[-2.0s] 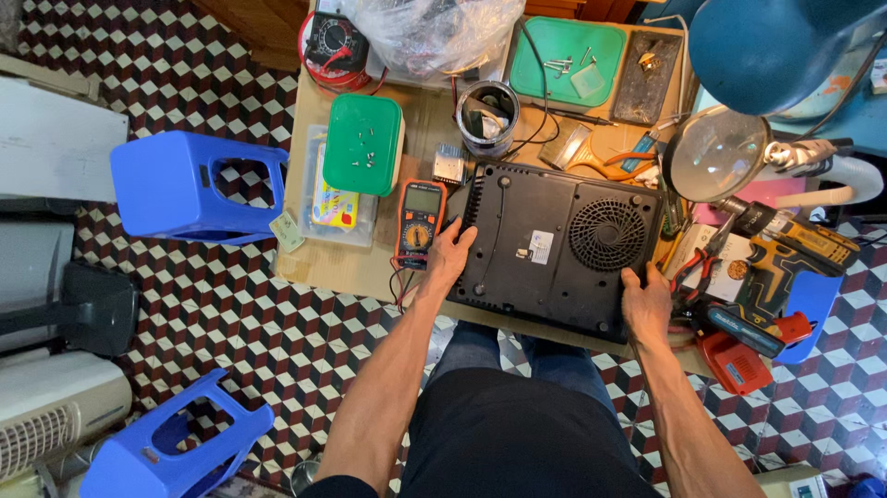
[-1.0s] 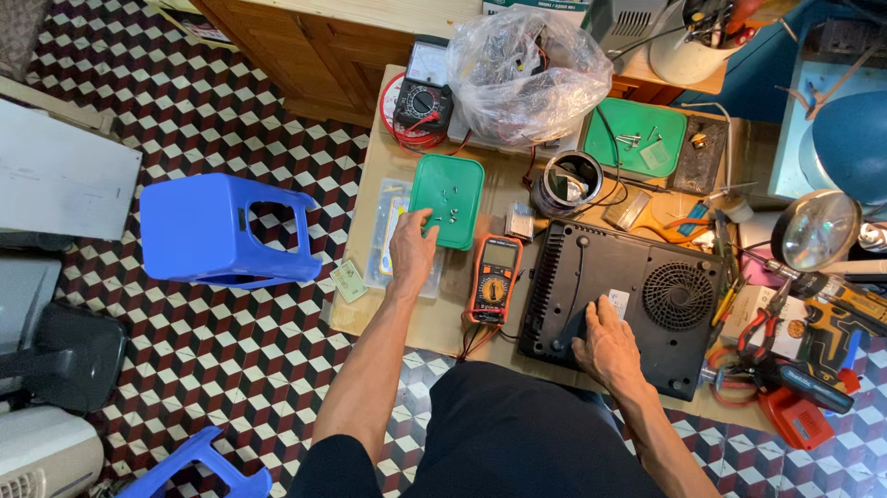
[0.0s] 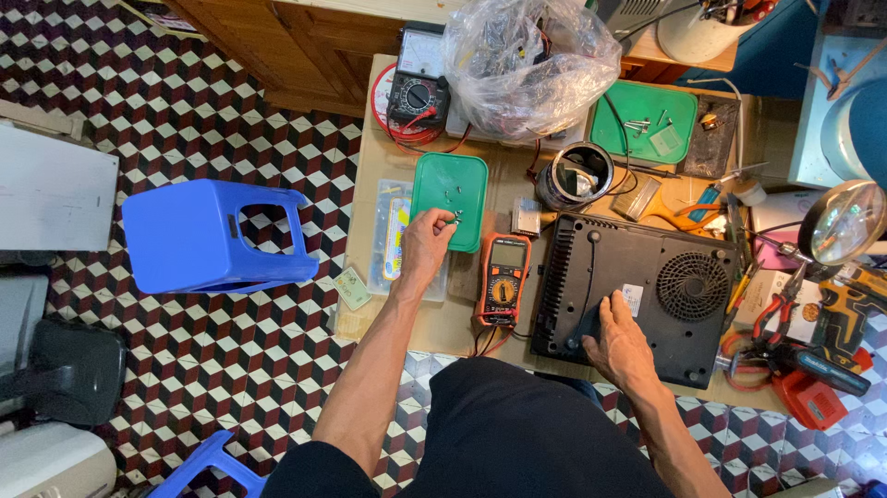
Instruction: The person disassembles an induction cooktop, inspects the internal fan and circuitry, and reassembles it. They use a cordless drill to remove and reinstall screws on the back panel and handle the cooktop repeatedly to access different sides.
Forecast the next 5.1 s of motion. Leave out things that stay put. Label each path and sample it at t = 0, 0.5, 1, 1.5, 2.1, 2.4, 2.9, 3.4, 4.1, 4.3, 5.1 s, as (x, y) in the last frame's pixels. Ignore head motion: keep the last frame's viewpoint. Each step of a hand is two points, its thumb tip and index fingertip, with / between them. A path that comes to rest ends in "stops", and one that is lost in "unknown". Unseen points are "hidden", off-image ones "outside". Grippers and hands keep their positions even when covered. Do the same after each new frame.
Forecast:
yellow and black cordless drill: (845, 307) (845, 307) (845, 307) (845, 307) (867, 306) outside outside (877, 403) (872, 391) (876, 386) (857, 376)
small metal screw: (453, 221) (456, 219) hidden hidden hidden hidden (697, 276) (680, 276) (679, 275) (674, 276) (691, 280)
left hand: (454, 226)/(449, 217) (451, 222)/(450, 221) (510, 226)/(514, 227) (683, 292)/(678, 285) (694, 318)/(693, 317) (705, 300)/(702, 298) (689, 263)/(693, 271) (671, 267)/(675, 274) (672, 269)/(676, 273) (666, 267)/(671, 273) (648, 266)/(673, 273)
right hand: (586, 340)/(610, 299) (585, 341)/(607, 299) (589, 335)/(610, 294) outside/(881, 376) (842, 314)/(842, 311) (879, 342)/(882, 335) outside (838, 431)/(837, 403) (831, 416)/(831, 392) (831, 411)/(828, 386) (830, 397)/(812, 373)

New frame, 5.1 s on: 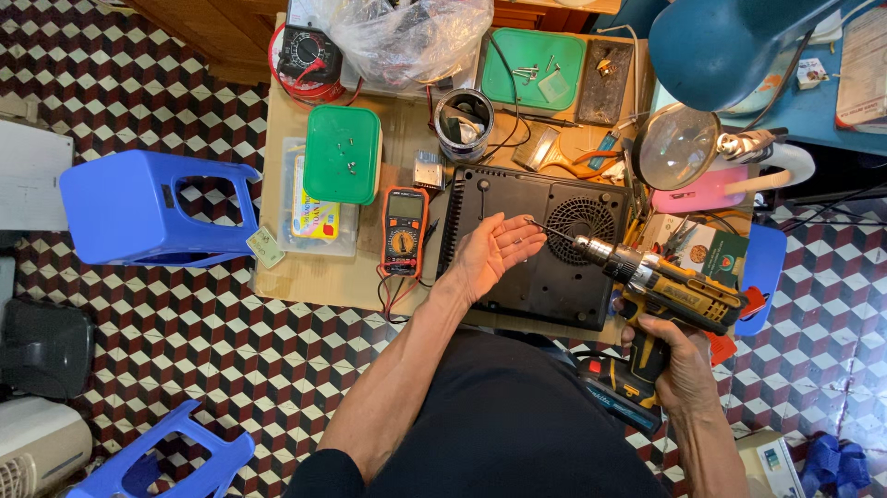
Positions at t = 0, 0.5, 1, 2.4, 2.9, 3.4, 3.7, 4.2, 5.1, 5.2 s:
yellow and black cordless drill: (671, 302) (669, 303) (660, 310) (647, 350) (565, 369) (540, 363) (546, 369) (519, 406) (617, 421) (621, 411)
small metal screw: (532, 223) (533, 224) (534, 240) (503, 256) (444, 249) (424, 244) (437, 253) (467, 284) (595, 325) (597, 324)
left hand: (498, 213)/(529, 220) (516, 224)/(527, 221) (512, 229)/(512, 231) (492, 242)/(496, 237) (442, 231)/(448, 227) (423, 226)/(432, 222) (435, 237)/(445, 239) (467, 286)/(479, 280) (581, 339)/(587, 314) (579, 339)/(584, 310)
right hand: (644, 322)/(640, 303) (640, 321)/(638, 301) (630, 331)/(634, 318) (609, 370)/(614, 352) (526, 392)/(544, 367) (501, 385)/(519, 364) (505, 394)/(522, 370) (498, 426)/(506, 413) (588, 438)/(618, 417) (589, 425)/(624, 404)

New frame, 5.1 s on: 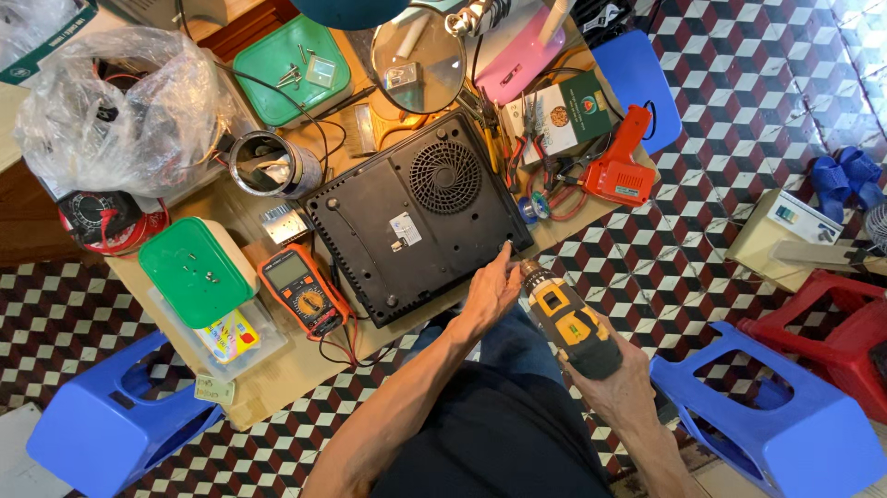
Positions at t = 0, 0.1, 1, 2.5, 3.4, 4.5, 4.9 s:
yellow and black cordless drill: (571, 326) (567, 317) (562, 239) (560, 242) (571, 188) (412, 288) (417, 289)
left hand: (517, 267)/(511, 241) (518, 267)/(508, 238) (386, 249)/(324, 226) (397, 262)/(329, 234) (419, 301)/(386, 276) (199, 262)/(184, 259) (211, 247)/(212, 246)
right hand: (562, 358)/(579, 318) (555, 346)/(574, 304) (562, 272)/(574, 273) (566, 276)/(559, 228) (574, 227)/(586, 200) (407, 324)/(418, 296) (408, 331)/(414, 304)

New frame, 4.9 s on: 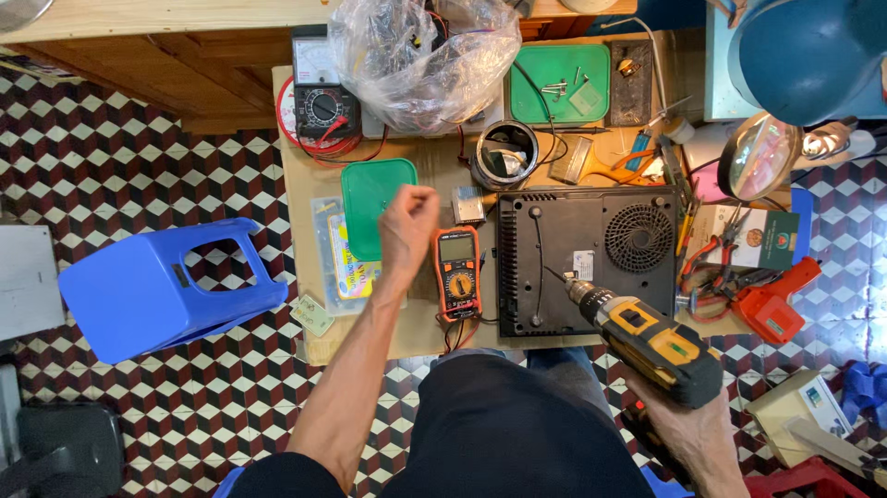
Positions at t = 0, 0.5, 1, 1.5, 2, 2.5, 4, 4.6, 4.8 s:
yellow and black cordless drill: (651, 347) (723, 334) (724, 317) (711, 321) (643, 290) (620, 262) (574, 214) stops
small metal screw: (427, 195) (551, 227) (566, 226) (565, 240) (544, 215) (531, 214) hidden hidden hidden
left hand: (432, 201)/(429, 199) (538, 229)/(551, 225) (554, 219)/(564, 228) (551, 229)/(560, 241) (550, 224)/(556, 219) (537, 235)/(543, 219) (532, 256)/(498, 242) stops
right hand: (629, 379)/(633, 356) (681, 353)/(685, 336) (689, 346)/(691, 329) (684, 353)/(681, 319) (622, 317)/(626, 299) (605, 288)/(608, 273) (579, 243)/(593, 230) (578, 244)/(583, 212) (577, 242)/(571, 201)

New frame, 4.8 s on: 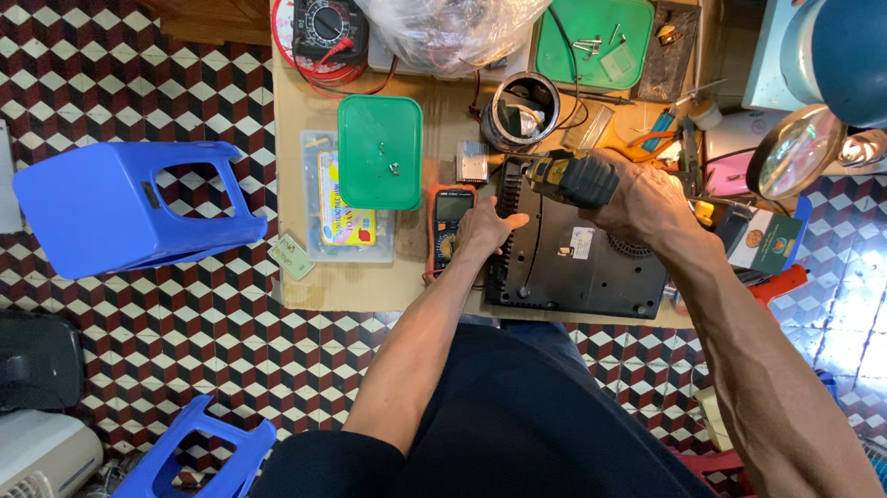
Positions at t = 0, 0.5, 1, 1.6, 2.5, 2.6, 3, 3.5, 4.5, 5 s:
yellow and black cordless drill: (577, 181) (695, 249) (732, 346) (742, 335) (789, 301) (795, 299) (801, 290) (806, 306) (759, 236) (763, 221)
small metal screw: hidden hidden hidden (575, 250) (644, 214) (646, 212) (670, 205) (680, 214) hidden hidden
left hand: (526, 219)/(490, 202) (516, 214)/(490, 203) (569, 261)/(567, 240) (576, 253)/(570, 252) (640, 218)/(636, 209) (638, 215)/(637, 208) (646, 200)/(645, 209) (661, 203)/(659, 217) (662, 201)/(670, 191) (664, 209)/(660, 195)
right hand: (582, 210)/(582, 165) (670, 284)/(683, 243) (698, 368)/(708, 339) (727, 364)/(725, 339) (756, 327)/(755, 311) (766, 322)/(760, 305) (771, 313)/(762, 308) (781, 324)/(780, 299) (750, 260)/(761, 247) (754, 246)/(758, 229)

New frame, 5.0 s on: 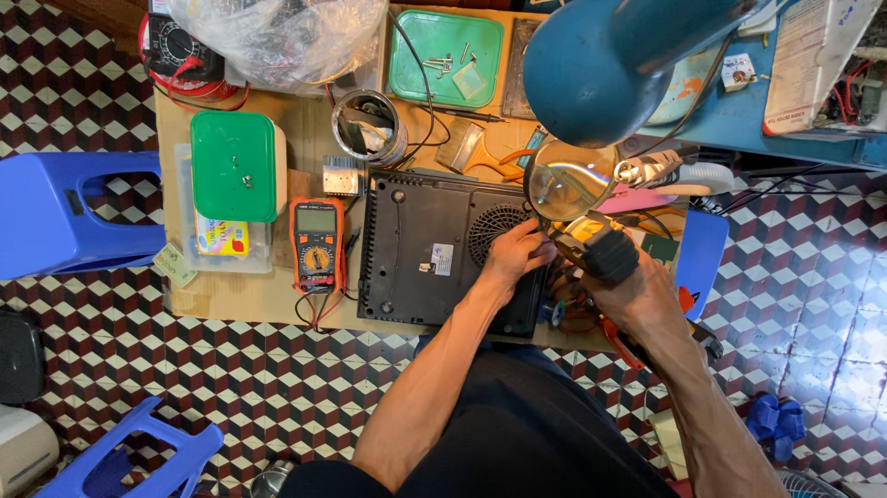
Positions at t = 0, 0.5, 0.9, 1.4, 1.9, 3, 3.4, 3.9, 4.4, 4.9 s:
yellow and black cordless drill: (599, 249) (597, 244) (599, 241) (607, 253) (456, 300) (370, 323) (401, 370) (461, 419) (408, 484) (384, 438)
small metal screw: hidden hidden hidden hidden hidden (244, 208) (295, 264) (328, 319) (362, 355) (357, 334)
left hand: (539, 232)/(544, 217) (532, 287)/(527, 264) (536, 290)/(530, 264) (532, 295)/(527, 272) (300, 307)/(312, 311) (245, 208)/(241, 207) (277, 265)/(294, 263) (310, 315)/(330, 320) (370, 341)/(382, 345) (372, 332)/(386, 323)
right hand: (584, 275)/(598, 258) (583, 271)/(602, 259) (585, 268)/(597, 255) (588, 286)/(599, 250) (455, 338)/(450, 309) (349, 349)/(352, 327) (387, 401)/(371, 377) (452, 458)/(451, 430) (407, 495)/(414, 440) (381, 460)/(397, 400)

